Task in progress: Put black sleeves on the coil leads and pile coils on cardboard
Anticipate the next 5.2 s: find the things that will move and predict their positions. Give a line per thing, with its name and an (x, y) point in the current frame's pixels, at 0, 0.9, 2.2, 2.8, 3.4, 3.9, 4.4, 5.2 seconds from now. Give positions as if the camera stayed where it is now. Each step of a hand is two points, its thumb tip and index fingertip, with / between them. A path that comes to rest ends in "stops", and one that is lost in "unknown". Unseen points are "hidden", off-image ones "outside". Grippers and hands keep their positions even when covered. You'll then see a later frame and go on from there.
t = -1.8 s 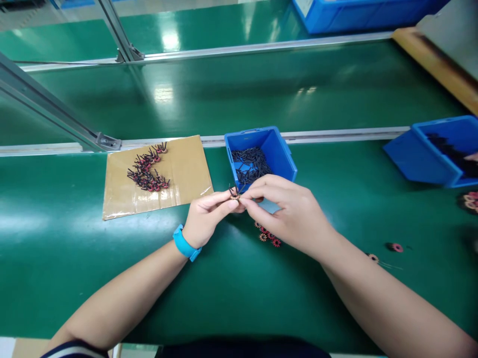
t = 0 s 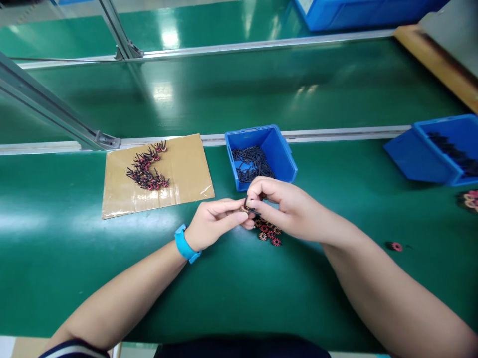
red wire-wound ring coil: (247, 209) (244, 203) (241, 201) (241, 202) (243, 206) (242, 205) (244, 207) (246, 210)
left hand: (249, 217)/(256, 207) (245, 212)/(250, 200) (243, 206)/(245, 196) (241, 206)/(242, 194) (243, 210)/(247, 199) (242, 210)/(247, 201) (244, 212)/(248, 204) (247, 216)/(252, 210)
right hand: (247, 202)/(254, 210) (239, 194)/(246, 202) (245, 191)/(248, 191) (256, 209)/(257, 213) (259, 197)/(256, 189) (251, 203)/(248, 191) (257, 203)/(250, 201) (263, 207)/(252, 210)

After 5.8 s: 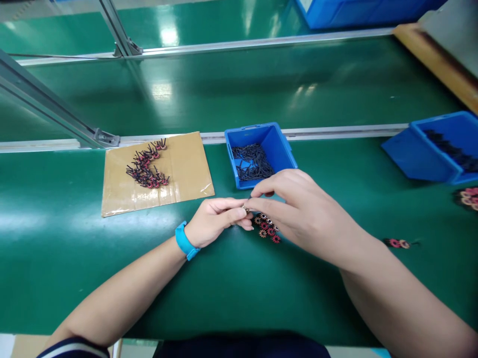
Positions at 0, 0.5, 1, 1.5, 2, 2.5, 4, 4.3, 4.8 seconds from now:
left hand: (249, 213)/(254, 210) (248, 213)/(254, 210) (243, 209)/(248, 200) (246, 213)/(251, 201) (249, 219)/(256, 205) (252, 221)/(256, 212) (255, 218)/(258, 213) (253, 217)/(257, 209) (251, 218)/(253, 209)
right hand: (264, 204)/(246, 210) (261, 205)/(249, 210) (265, 198)/(257, 193) (256, 199)/(251, 201) (257, 200)/(257, 208) (257, 196)/(260, 206) (250, 201)/(255, 211) (250, 197)/(254, 207) (262, 187)/(251, 182)

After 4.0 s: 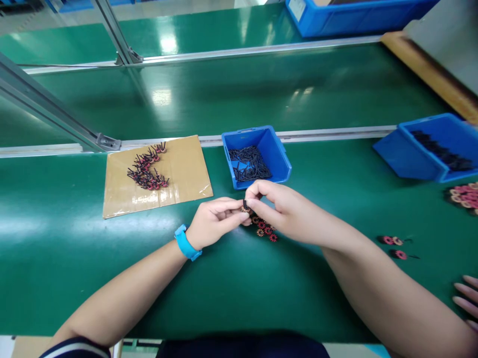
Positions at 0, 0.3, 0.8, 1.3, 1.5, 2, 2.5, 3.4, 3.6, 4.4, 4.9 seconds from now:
red wire-wound ring coil: (246, 209) (246, 208) (245, 207) (162, 202) (151, 195) hidden hidden hidden hidden hidden hidden
red wire-wound ring coil: hidden hidden hidden (253, 220) (253, 220) (253, 220) (254, 218) (242, 200) stops
thin black sleeves: hidden hidden hidden hidden hidden (241, 168) (265, 175) (258, 181) (259, 181) (255, 189) (250, 192)
left hand: (251, 216)/(255, 211) (249, 215)/(254, 208) (247, 217)/(249, 208) (170, 204)/(166, 200) (161, 194)/(151, 197) (177, 193)/(162, 196) (257, 225)/(257, 216) (243, 206)/(246, 192) (244, 206)/(246, 193) (243, 205)/(245, 193) (247, 210)/(243, 194)
right hand: (246, 201)/(251, 209) (246, 197)/(250, 206) (257, 187)/(247, 182) (237, 176)/(236, 163) (235, 177)/(235, 175) (245, 167)/(244, 170) (265, 178)/(271, 179) (258, 181)/(264, 180) (259, 182)/(264, 179) (255, 190)/(261, 187) (249, 196)/(255, 189)

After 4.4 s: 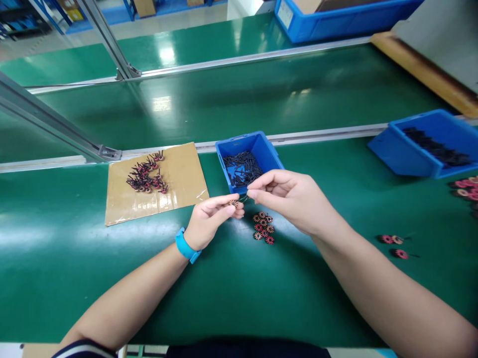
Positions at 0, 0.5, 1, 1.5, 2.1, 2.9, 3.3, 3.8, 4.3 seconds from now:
red wire-wound ring coil: (235, 204) (237, 204) (237, 202) (239, 206) (239, 207) (213, 202) (161, 197) hidden hidden
red wire-wound ring coil: hidden hidden hidden hidden hidden hidden hidden (256, 235) (238, 209)
thin black sleeves: hidden hidden hidden hidden hidden hidden hidden (240, 164) (258, 157)
left hand: (236, 209)/(239, 197) (240, 213)/(237, 198) (239, 211)/(235, 198) (238, 209)/(242, 202) (238, 209)/(243, 201) (216, 213)/(210, 202) (165, 199)/(152, 199) (262, 251)/(254, 231) (244, 219)/(243, 206)
right hand: (246, 194)/(252, 191) (240, 200)/(246, 193) (245, 193)/(245, 188) (254, 192)/(249, 169) (255, 196)/(244, 171) (241, 177)/(238, 170) (239, 178)/(234, 180) (246, 164)/(240, 168) (264, 158)/(254, 158)

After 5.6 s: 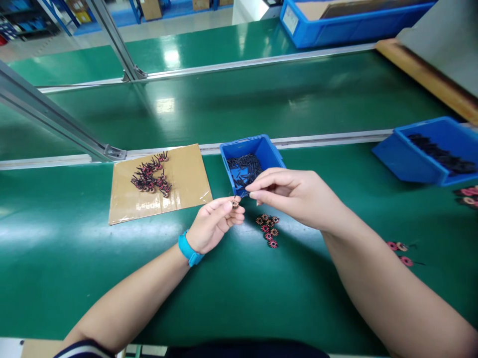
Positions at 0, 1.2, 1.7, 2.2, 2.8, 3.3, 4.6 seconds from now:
red wire-wound ring coil: (235, 204) (239, 204) (240, 207) (241, 209) (241, 208) (241, 208) (233, 221)
thin black sleeves: (245, 194) (243, 199) (247, 197) (246, 195) (250, 183) (244, 202) hidden
left hand: (233, 205)/(239, 200) (237, 206)/(240, 200) (238, 207)/(243, 203) (240, 209)/(245, 205) (239, 209)/(245, 207) (239, 210)/(244, 205) (236, 230)/(233, 219)
right hand: (253, 194)/(248, 194) (248, 198)/(236, 196) (256, 192)/(240, 186) (255, 193)/(236, 187) (263, 187)/(247, 176) (252, 204)/(250, 206) (265, 173)/(257, 155)

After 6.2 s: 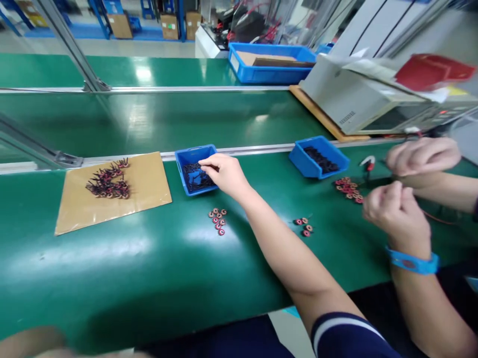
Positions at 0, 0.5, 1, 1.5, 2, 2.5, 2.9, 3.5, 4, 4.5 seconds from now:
thin black sleeves: (199, 165) (197, 165) (198, 165) (207, 163) (223, 196) (221, 201) (221, 201) (217, 205) (215, 207) (213, 207)
right hand: (203, 167)/(197, 167) (205, 167)/(195, 169) (204, 165)/(195, 168) (214, 165)/(202, 163) (228, 193)/(223, 188) (225, 198)/(222, 195) (225, 198)/(222, 195) (221, 200)/(218, 198) (218, 202)/(215, 201) (217, 205)/(212, 202)

